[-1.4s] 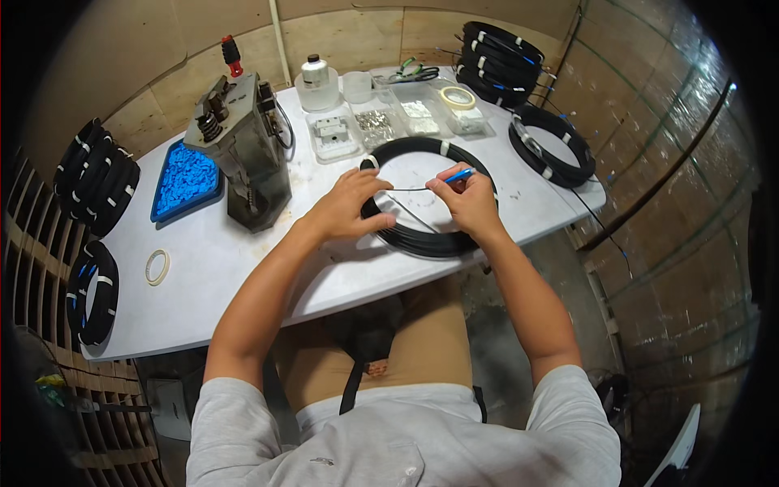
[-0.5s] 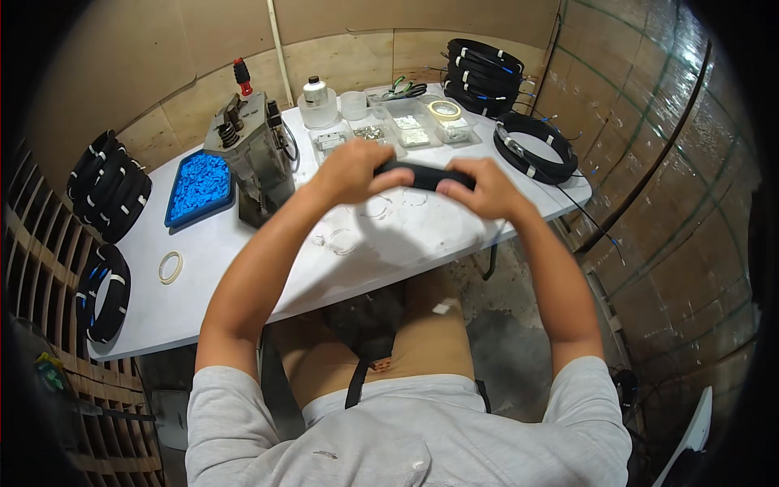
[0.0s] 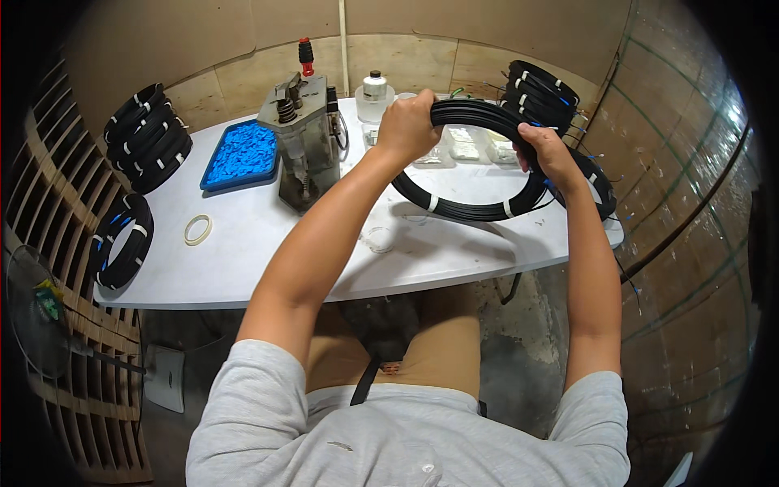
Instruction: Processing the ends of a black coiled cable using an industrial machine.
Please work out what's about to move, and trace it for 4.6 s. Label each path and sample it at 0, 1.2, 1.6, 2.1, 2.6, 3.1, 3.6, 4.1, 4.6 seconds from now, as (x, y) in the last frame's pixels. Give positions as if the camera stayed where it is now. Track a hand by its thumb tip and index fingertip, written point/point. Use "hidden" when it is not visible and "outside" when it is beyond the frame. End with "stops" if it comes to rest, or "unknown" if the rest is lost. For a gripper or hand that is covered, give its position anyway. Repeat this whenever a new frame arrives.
black coiled cable with white tape bands and blue connectors: (469, 161) (455, 150) (455, 182) (452, 218) (454, 232) (454, 227) (456, 227) (455, 232) (451, 225)
left hand: (439, 121)/(430, 109) (422, 112)/(416, 103) (406, 152)/(401, 157) (410, 188)/(396, 177) (403, 209)/(392, 202) (401, 207)/(393, 194) (406, 204)/(398, 193) (409, 199)/(392, 189) (392, 189)/(388, 189)
right hand: (516, 124)/(514, 151) (491, 158)/(531, 130) (505, 160)/(516, 140) (494, 191)/(499, 183) (482, 202)/(490, 190) (483, 191)/(488, 178) (484, 192)/(490, 178) (477, 197)/(478, 183) (433, 185)/(430, 166)

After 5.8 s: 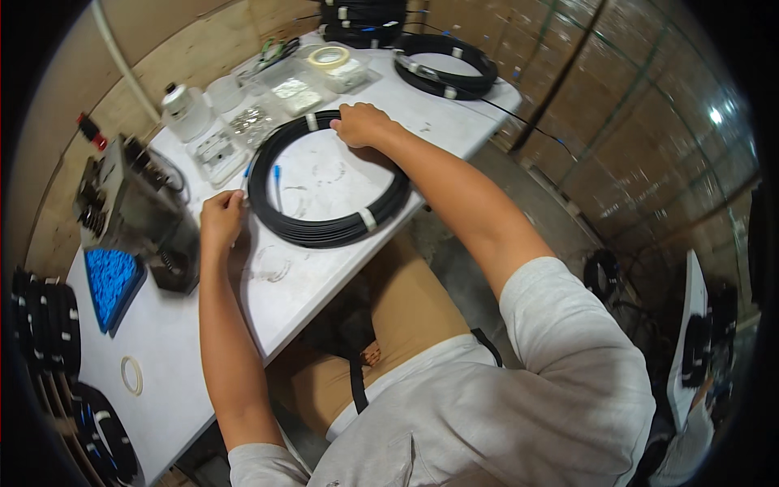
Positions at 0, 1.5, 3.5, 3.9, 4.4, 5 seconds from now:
black coiled cable with white tape bands and blue connectors: (329, 179) (303, 202) (291, 204) stops
left hand: (239, 193)/(242, 199) (184, 280)/(181, 278) (174, 277)/(176, 268) stops
right hand: (331, 124)/(342, 118) (211, 244)/(209, 238) (201, 244)/(196, 240) stops

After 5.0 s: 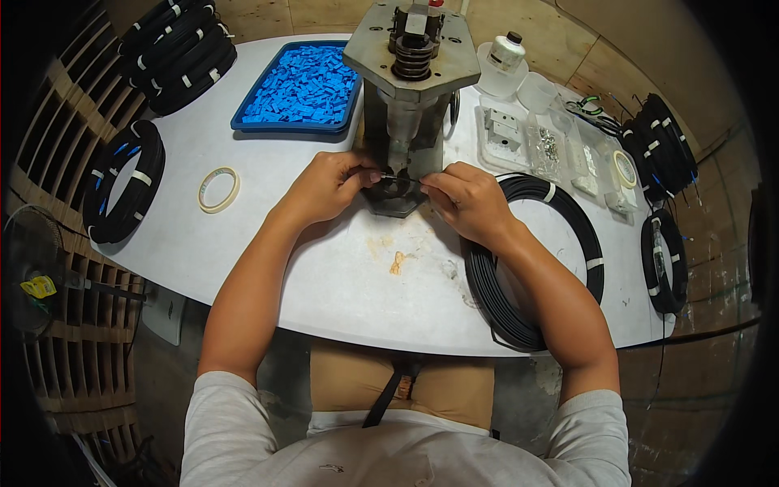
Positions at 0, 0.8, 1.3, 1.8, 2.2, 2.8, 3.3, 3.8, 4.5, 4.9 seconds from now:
left hand: (370, 178)/(377, 172) (370, 177)/(374, 174) (373, 185)/(376, 170) (375, 193)/(378, 174) (371, 185)/(374, 172) stops

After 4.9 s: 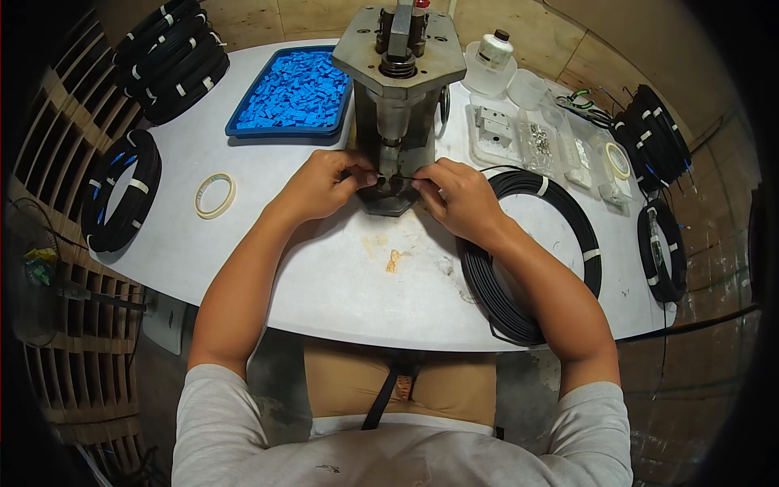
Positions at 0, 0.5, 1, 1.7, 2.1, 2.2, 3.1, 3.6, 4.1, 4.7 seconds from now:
right hand: (418, 187)/(421, 181) (417, 189)/(421, 183) (418, 189)/(420, 182) (416, 190)/(419, 182) (417, 189)/(417, 180) (417, 188)/(416, 181) (418, 189)/(416, 180) (416, 189)/(418, 180) (419, 190)/(421, 166) (418, 190)/(416, 162)

